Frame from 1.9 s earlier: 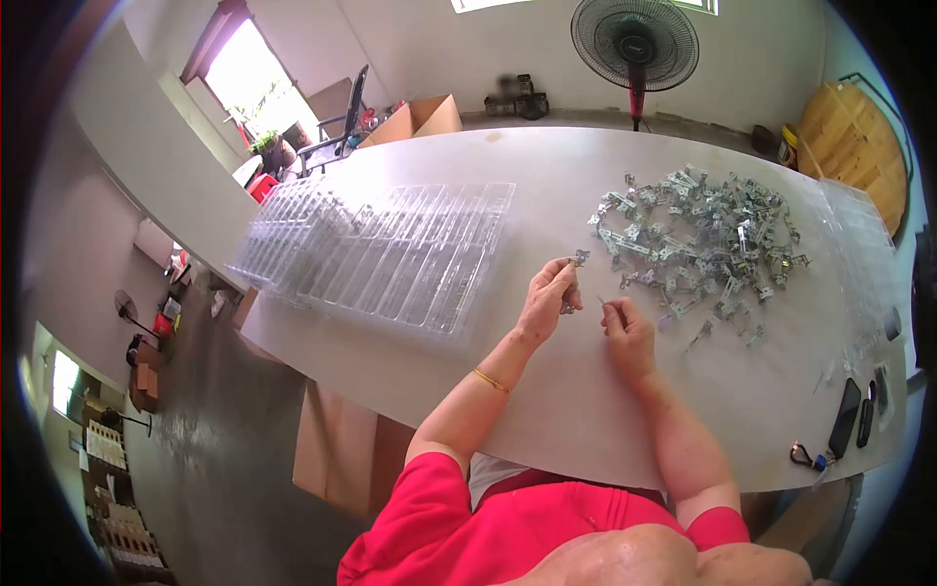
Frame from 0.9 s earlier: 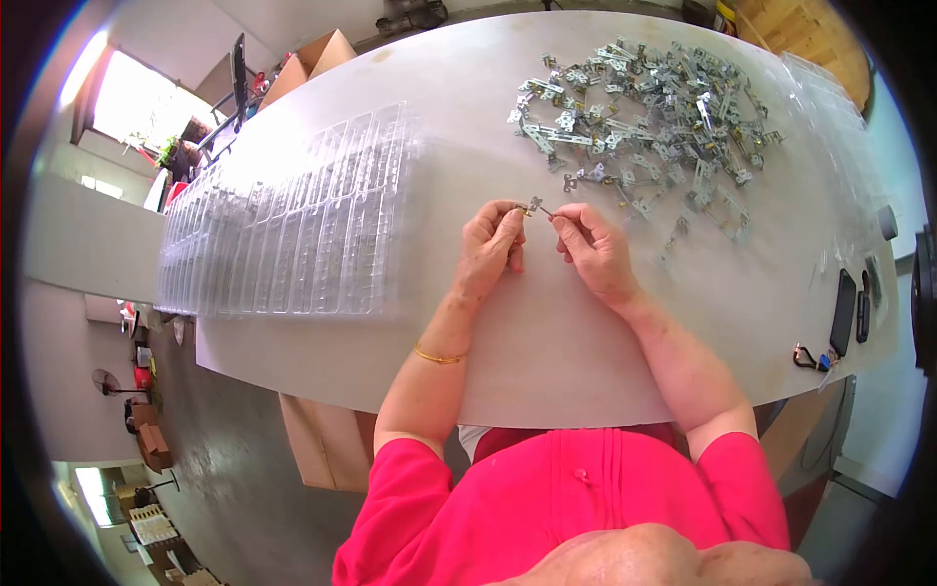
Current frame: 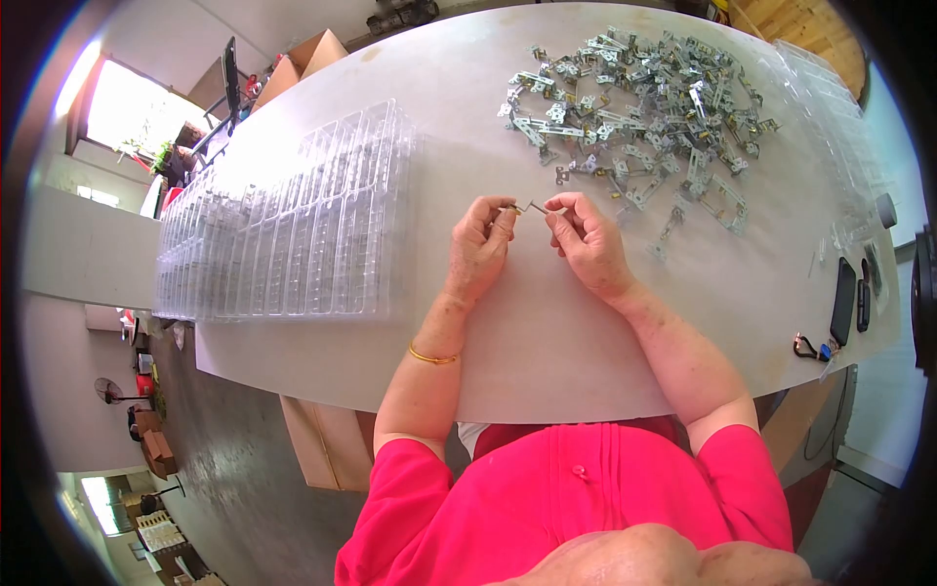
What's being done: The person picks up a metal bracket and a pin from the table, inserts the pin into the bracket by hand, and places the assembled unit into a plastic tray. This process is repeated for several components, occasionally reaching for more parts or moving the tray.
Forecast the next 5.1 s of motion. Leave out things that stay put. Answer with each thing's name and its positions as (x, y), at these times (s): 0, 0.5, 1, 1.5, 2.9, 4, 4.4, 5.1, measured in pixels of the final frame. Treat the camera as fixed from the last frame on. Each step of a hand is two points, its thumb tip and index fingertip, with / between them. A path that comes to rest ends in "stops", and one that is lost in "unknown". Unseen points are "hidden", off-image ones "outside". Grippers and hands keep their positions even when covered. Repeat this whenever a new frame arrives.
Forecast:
metal bracket: (512, 211) (510, 212) (523, 221) (514, 211) (538, 239) (522, 225) (508, 217) (519, 215)
thin metal pin: (539, 208) (537, 211) (536, 212) (557, 195) (549, 224) (558, 205) (557, 196) (538, 217)
left hand: (510, 211)/(514, 203) (508, 212)/(509, 203) (530, 228)/(525, 216) (507, 211)/(510, 208) (537, 242)/(531, 236) (502, 209)/(525, 211) (501, 206)/(523, 200) (520, 218)/(521, 229)
right hand: (550, 219)/(549, 210) (548, 223)/(546, 209) (545, 225)/(542, 219) (557, 209)/(557, 210) (555, 225)/(548, 232) (565, 207)/(557, 211) (567, 201)/(560, 202) (547, 225)/(541, 225)

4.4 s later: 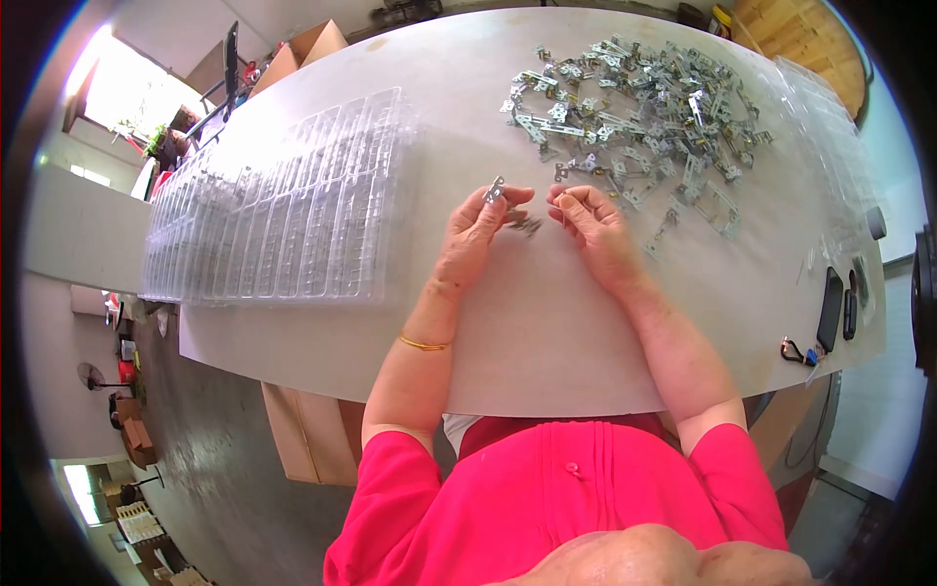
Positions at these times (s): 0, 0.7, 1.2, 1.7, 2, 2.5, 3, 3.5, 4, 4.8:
metal bracket: (508, 208) (519, 207) (530, 215) (528, 211) (519, 206) (532, 220) (534, 237) (529, 227) (540, 201) (527, 205)
thin metal pin: (558, 190) (538, 210) (546, 214) (559, 195) (543, 204) (539, 208) (542, 212) (547, 207) (559, 194) (533, 221)
left hand: (503, 197)/(524, 193) (520, 210)/(519, 222) (528, 222)/(522, 220) (528, 217)/(526, 221) (512, 203)/(523, 219) (531, 222)/(531, 231) (544, 244)/(534, 244) (539, 231)/(530, 221) (529, 225)/(535, 212) (532, 228)/(526, 195)
right hand: (567, 196)/(560, 197) (547, 218)/(540, 218) (547, 223)/(544, 210) (558, 209)/(559, 205) (548, 216)/(549, 213) (552, 217)/(547, 214) (549, 219)/(544, 214) (553, 213)/(547, 212) (563, 203)/(559, 200) (547, 225)/(547, 221)

